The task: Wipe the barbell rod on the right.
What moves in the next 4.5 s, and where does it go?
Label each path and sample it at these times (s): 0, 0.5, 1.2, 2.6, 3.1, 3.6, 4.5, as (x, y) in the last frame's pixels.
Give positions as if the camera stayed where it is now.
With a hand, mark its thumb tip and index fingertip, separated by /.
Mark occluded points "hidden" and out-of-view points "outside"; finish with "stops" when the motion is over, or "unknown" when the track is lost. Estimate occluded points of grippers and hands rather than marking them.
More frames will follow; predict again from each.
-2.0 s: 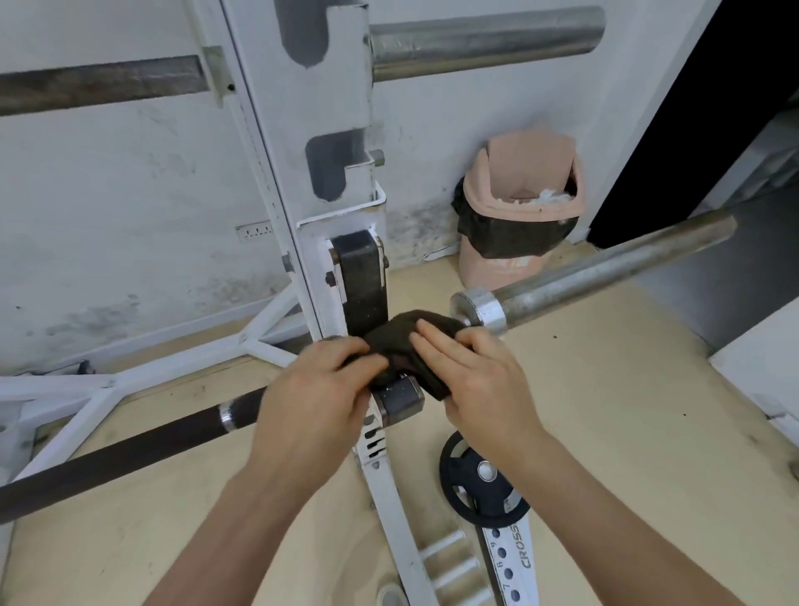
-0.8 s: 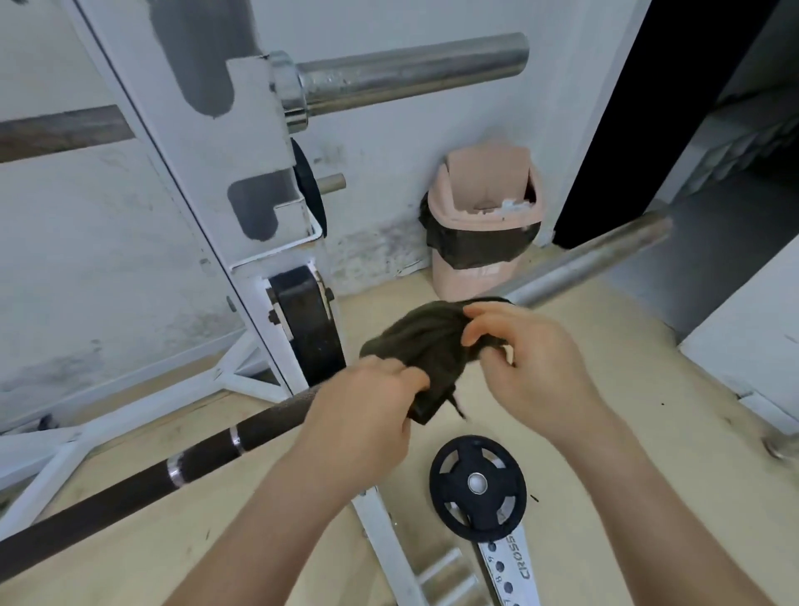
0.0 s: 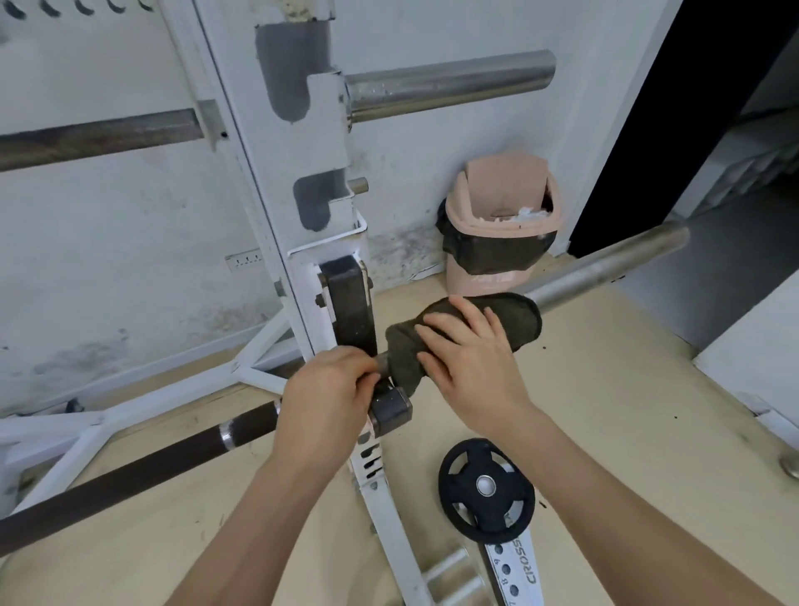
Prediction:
dark olive cleaning cloth: (456, 330) (448, 332) (383, 365) (471, 288) (483, 308) (487, 313) (536, 303)
left hand: (371, 377)/(381, 377) (336, 379)/(329, 371) (331, 367)/(317, 394) (336, 377)/(344, 374) (487, 331)/(461, 283) (488, 344)/(479, 303) (484, 352)/(453, 295)
right hand: (424, 350)/(419, 338) (429, 358)/(412, 327) (402, 355)/(404, 358) (518, 204)/(491, 227) (488, 332)/(462, 294) (503, 351)/(493, 288) (544, 325)/(529, 265)

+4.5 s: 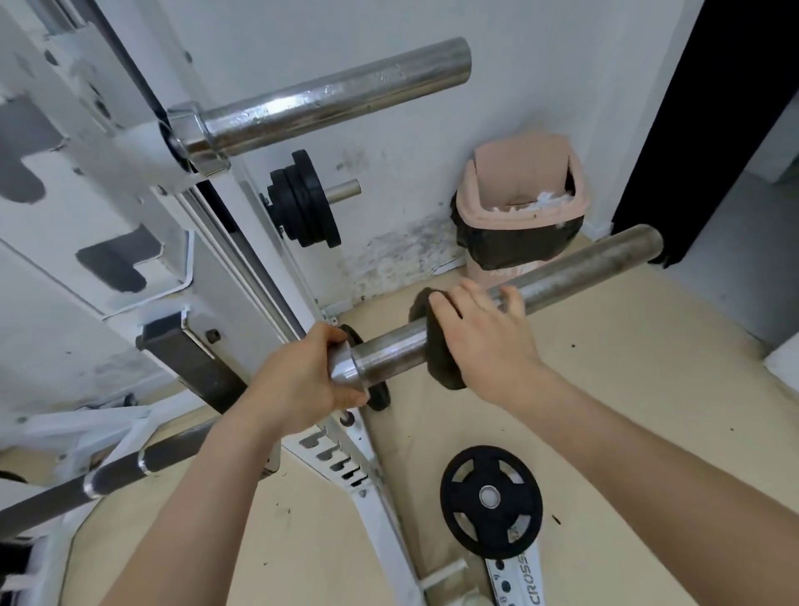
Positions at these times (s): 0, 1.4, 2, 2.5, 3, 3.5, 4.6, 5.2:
dark olive cleaning cloth: (442, 337) (370, 364) (476, 314) (464, 316) (487, 307) (510, 293) (569, 266) (560, 267)
left hand: (368, 397)/(346, 331) (370, 385)/(336, 323) (383, 401)/(358, 321) (384, 374)/(385, 333) (408, 354)/(409, 332) (443, 337)/(441, 318) (500, 302)/(480, 289) (487, 285)/(458, 320)
right hand: (451, 362)/(434, 295) (384, 375)/(368, 333) (472, 337)/(471, 300) (471, 344)/(465, 298) (495, 337)/(487, 291) (516, 321)/(514, 273) (596, 234)/(584, 254) (575, 230)/(558, 253)

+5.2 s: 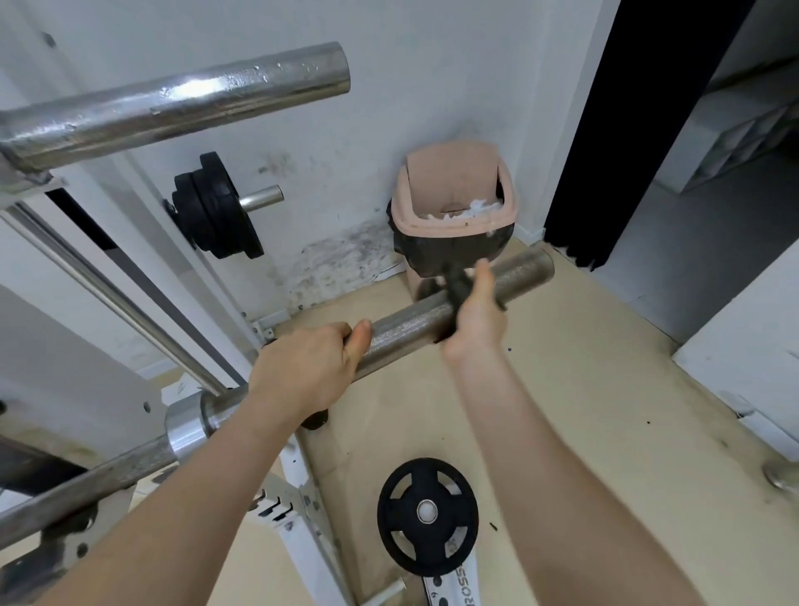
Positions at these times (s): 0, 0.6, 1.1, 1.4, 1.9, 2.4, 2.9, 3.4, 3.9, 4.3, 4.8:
dark olive cleaning cloth: (458, 294) (465, 306) (363, 366) (389, 331) (316, 343) (188, 446) (214, 425) (203, 483) (224, 498) (219, 501) (200, 497)
left hand: (370, 320)/(345, 358) (369, 316)/(357, 345) (341, 309)/(348, 317) (314, 347)/(300, 367) (214, 402)/(220, 369) (176, 446)/(175, 415) (196, 442)/(194, 395) (213, 437)/(202, 386) (199, 415)/(195, 397) (156, 405)/(183, 387) (170, 413)/(194, 386)
right hand: (469, 256)/(458, 277) (467, 273)/(469, 291) (364, 335)/(370, 335) (377, 320)/(378, 321) (278, 385)/(286, 367) (164, 391)/(192, 395) (216, 485)/(200, 441) (248, 402)/(199, 389) (261, 444)/(214, 442) (279, 441)/(215, 449) (212, 465)/(190, 456)

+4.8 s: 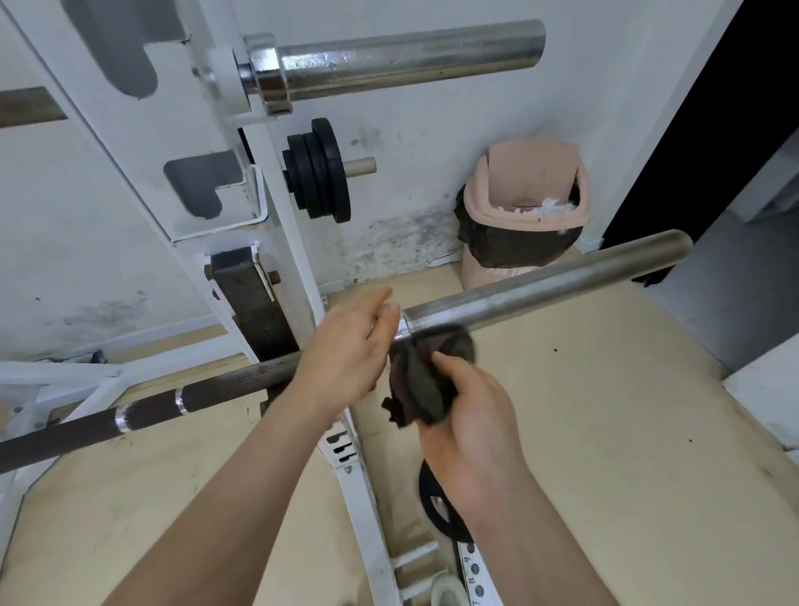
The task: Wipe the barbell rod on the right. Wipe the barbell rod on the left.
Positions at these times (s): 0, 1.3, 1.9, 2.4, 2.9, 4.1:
dark olive cleaning cloth: (424, 372) (437, 324) (625, 246) (534, 280) (423, 335) (86, 419)
left hand: (398, 305)/(402, 291) (423, 356)/(405, 313) (421, 353)/(405, 315) (420, 350)/(404, 317) (402, 344)/(397, 276) outside
right hand: (436, 349)/(417, 340) (423, 304)/(415, 293) (624, 247)/(671, 234) (580, 258)/(553, 266) (454, 318)/(404, 320) (37, 432)/(81, 425)

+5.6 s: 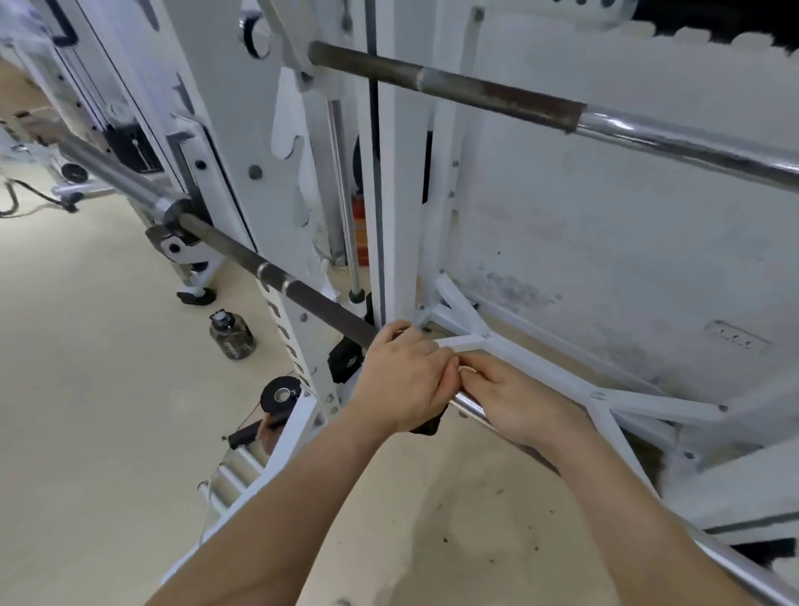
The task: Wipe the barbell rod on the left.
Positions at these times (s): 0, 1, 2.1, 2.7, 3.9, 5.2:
dark olive cleaning cloth: (422, 412) (246, 284) (213, 210) (245, 253) (257, 290) (168, 203)
left hand: (452, 349)/(433, 368) (258, 234)/(263, 252) (179, 229)/(184, 218) (229, 237)/(237, 239) (246, 264)/(260, 265) (163, 221)/(170, 192)
right hand: (461, 365)/(436, 368) (263, 240)/(260, 228) (201, 224)/(227, 176) (250, 245)/(270, 279) (251, 267)/(250, 230) (164, 209)/(166, 207)

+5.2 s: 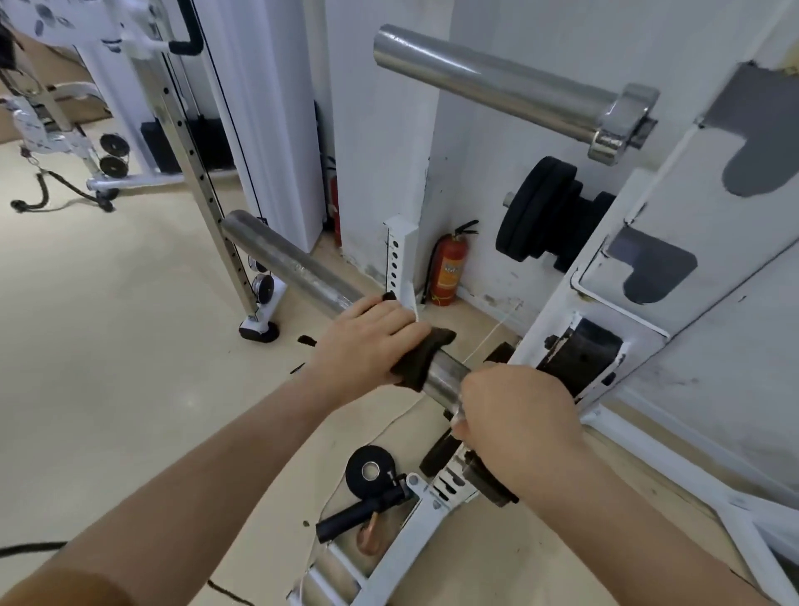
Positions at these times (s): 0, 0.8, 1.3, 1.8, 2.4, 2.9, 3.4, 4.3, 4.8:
dark olive cleaning cloth: (417, 352) (502, 422) (506, 360) (486, 405) (454, 437) (479, 412) (403, 326) (362, 297) (299, 256)
left hand: (408, 379)/(422, 335) (510, 441)/(518, 387) (504, 354)/(489, 369) (502, 434)/(514, 387) (450, 393)/(426, 427) (455, 384)/(490, 384) (402, 307)/(381, 330) (399, 299)/(388, 324) (247, 254)/(291, 245)
right hand: (465, 401)/(474, 400) (528, 462)/(547, 458) (533, 460)/(566, 470) (532, 460)/(564, 470) (545, 482)/(565, 493) (545, 481)/(561, 490) (548, 479)/(572, 492) (403, 371)/(429, 349) (390, 382)/(429, 357)

